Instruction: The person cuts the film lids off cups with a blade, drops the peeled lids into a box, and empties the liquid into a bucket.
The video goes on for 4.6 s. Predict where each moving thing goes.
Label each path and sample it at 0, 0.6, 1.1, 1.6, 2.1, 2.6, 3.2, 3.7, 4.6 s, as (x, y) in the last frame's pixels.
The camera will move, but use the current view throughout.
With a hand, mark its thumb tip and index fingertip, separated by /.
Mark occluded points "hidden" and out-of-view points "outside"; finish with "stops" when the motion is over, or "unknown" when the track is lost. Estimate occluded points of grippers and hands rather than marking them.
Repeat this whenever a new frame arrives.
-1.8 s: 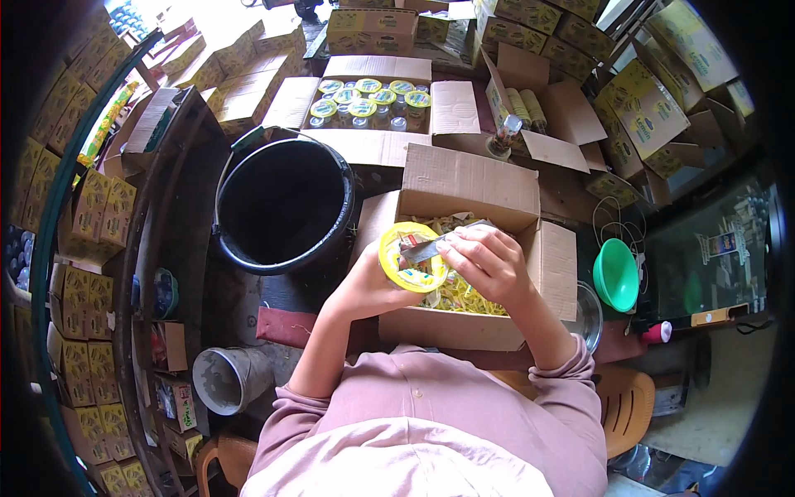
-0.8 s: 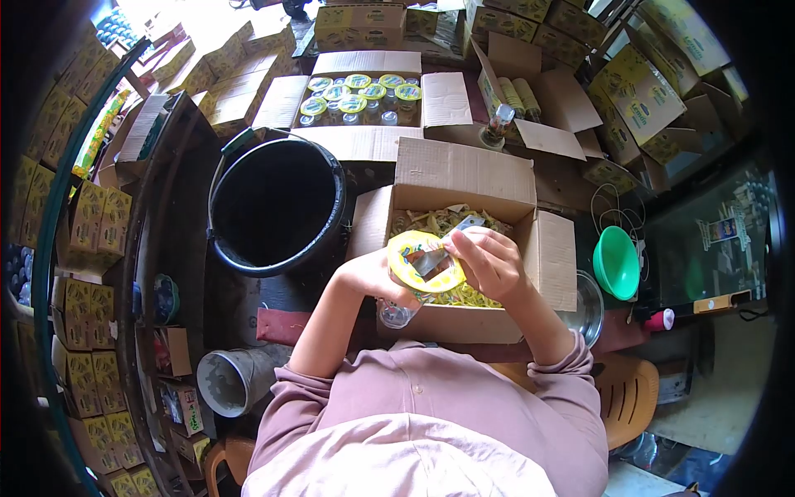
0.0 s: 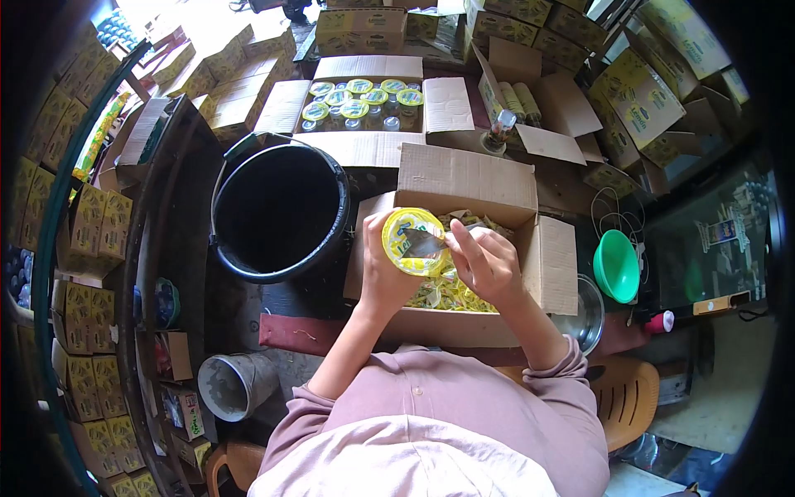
clear plastic cup with yellow rim: (414, 246) (425, 255) (426, 257) (431, 261) (440, 274) (436, 285) (448, 255) (447, 262) (452, 291)
yellow printed film lid: (414, 241) (426, 250) (428, 251) (435, 254) (447, 261) (453, 269) (458, 244) (457, 252) (469, 275)
flat metal blade: (432, 244) (444, 255) (451, 251) (458, 252) (471, 251) (468, 248) (477, 238) (476, 245) (484, 252)
left hand: (434, 251)/(399, 213) (437, 267)/(411, 219) (432, 278)/(425, 229) (438, 284)/(439, 239) (446, 302)/(458, 255) (429, 310)/(455, 296) (442, 283)/(447, 230) (455, 290)/(452, 244) (450, 322)/(475, 303)
right hand: (455, 246)/(455, 218) (461, 256)/(456, 225) (461, 257)/(453, 230) (473, 258)/(467, 227) (474, 262)/(469, 230) (470, 261)/(464, 236) (481, 242)/(477, 209) (484, 253)/(477, 222) (483, 265)/(483, 241)

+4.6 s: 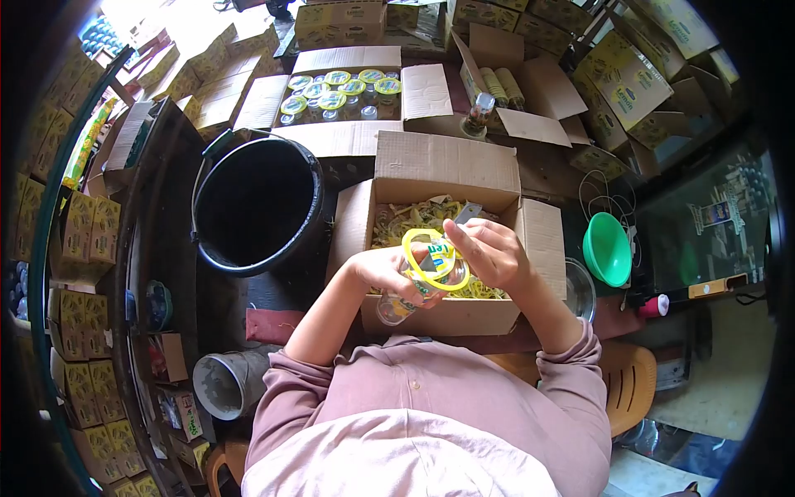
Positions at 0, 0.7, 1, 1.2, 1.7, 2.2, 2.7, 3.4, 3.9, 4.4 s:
clear plastic cup with yellow rim: (421, 275) (419, 271) (421, 268) (424, 275) (412, 279) (369, 267) (386, 271) (380, 282) (374, 280) (363, 277)
yellow printed film lid: (439, 257) (437, 257) (435, 253) (440, 255) (472, 204) hidden hidden hidden hidden hidden
flat metal blade: (452, 232) (449, 222) (444, 218) (434, 227) (482, 187) (565, 247) (596, 274) (560, 314) (588, 319) (578, 318)
left hand: (420, 307)/(446, 287) (389, 274)/(448, 295) (387, 267)/(445, 291) (384, 271)/(437, 293) (383, 281)/(434, 298) (372, 288)/(392, 256) (394, 294)/(411, 227) (370, 309)/(430, 234) (360, 305)/(427, 237) (348, 306)/(416, 231)
right hand: (454, 246)/(449, 220) (445, 248)/(445, 227) (442, 240)/(443, 219) (439, 243)/(440, 222) (496, 186)/(492, 185) (514, 238)/(497, 214) (591, 274)/(606, 266) (561, 308)/(567, 306) (593, 314)/(599, 304) (582, 317)/(589, 306)

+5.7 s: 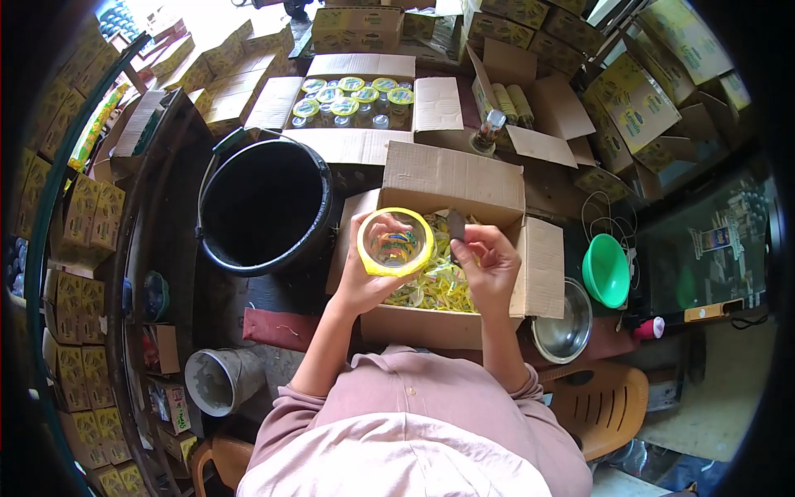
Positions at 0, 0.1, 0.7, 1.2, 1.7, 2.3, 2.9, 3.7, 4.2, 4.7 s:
clear plastic cup with yellow rim: (395, 245) (398, 243) (402, 248) (405, 249) (408, 255) stops
flat metal blade: (456, 230) (454, 229) (446, 242) (450, 242) (449, 242) (444, 240) (440, 232) (443, 235) (447, 244) (444, 229)
left hand: (420, 270)/(392, 217) (424, 271)/(391, 218) (425, 272)/(392, 222) (423, 273)/(406, 223) (421, 275)/(405, 226) (420, 283)/(403, 232) (419, 284)/(405, 233) (426, 286)/(416, 238) (426, 280)/(411, 226) (427, 286)/(420, 234)
right hand: (455, 243)/(461, 231) (451, 245)/(459, 233) (444, 253)/(452, 247) (448, 254)/(455, 248) (447, 255)/(454, 242) (443, 255)/(449, 241) (440, 248)/(446, 236) (440, 251)/(445, 240) (444, 256)/(452, 249) (442, 249)/(450, 236)

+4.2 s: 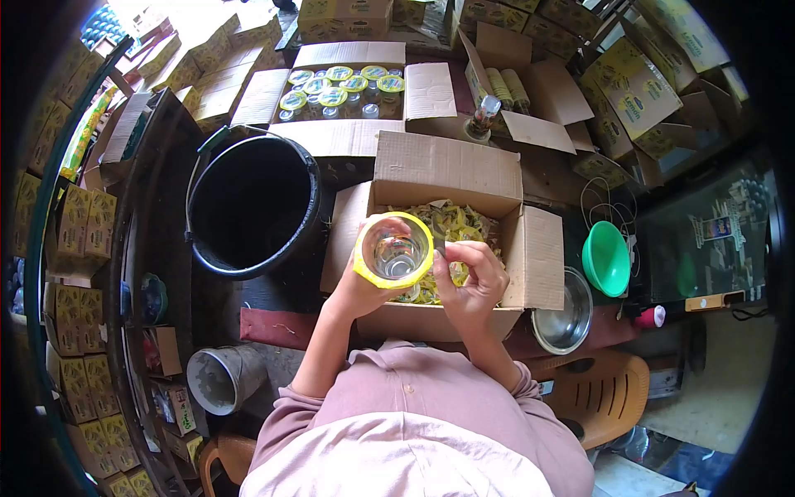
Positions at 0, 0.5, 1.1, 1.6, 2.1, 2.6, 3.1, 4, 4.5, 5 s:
flat metal blade: (440, 244) (436, 228) (441, 230) (441, 233) (442, 227) (435, 229) (437, 229) (439, 240) (447, 232) (442, 228)
left hand: (420, 280)/(401, 225) (421, 287)/(411, 234) (407, 262)/(394, 211) (427, 268)/(403, 216) (423, 282)/(412, 228) (417, 285)/(408, 232) (423, 288)/(412, 234) (424, 268)/(410, 223) (421, 271)/(408, 222) (424, 283)/(414, 231)

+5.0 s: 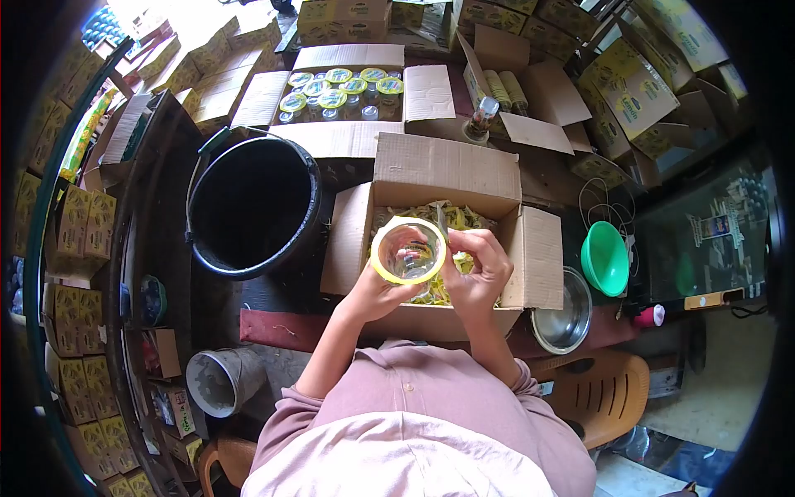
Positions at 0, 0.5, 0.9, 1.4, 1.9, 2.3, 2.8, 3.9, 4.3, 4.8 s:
flat metal blade: (442, 226) (446, 239) (447, 240) (450, 234) (444, 237) (445, 242) (449, 237) (447, 242) (447, 234) (452, 245)
left hand: (424, 281)/(414, 229) (429, 280)/(413, 226) (431, 282)/(416, 230) (432, 294)/(424, 238) (429, 299)/(424, 240) (431, 280)/(407, 227) (435, 290)/(422, 240) (428, 274)/(398, 223) (429, 282)/(402, 229) (424, 277)/(395, 227)
right hand: (442, 246)/(449, 236) (445, 258)/(453, 249) (443, 259)/(450, 251) (447, 258)/(453, 247) (447, 258)/(450, 246) (444, 262)/(450, 252) (450, 259)/(455, 246) (445, 260)/(453, 253) (448, 254)/(453, 242) (450, 266)/(458, 257)

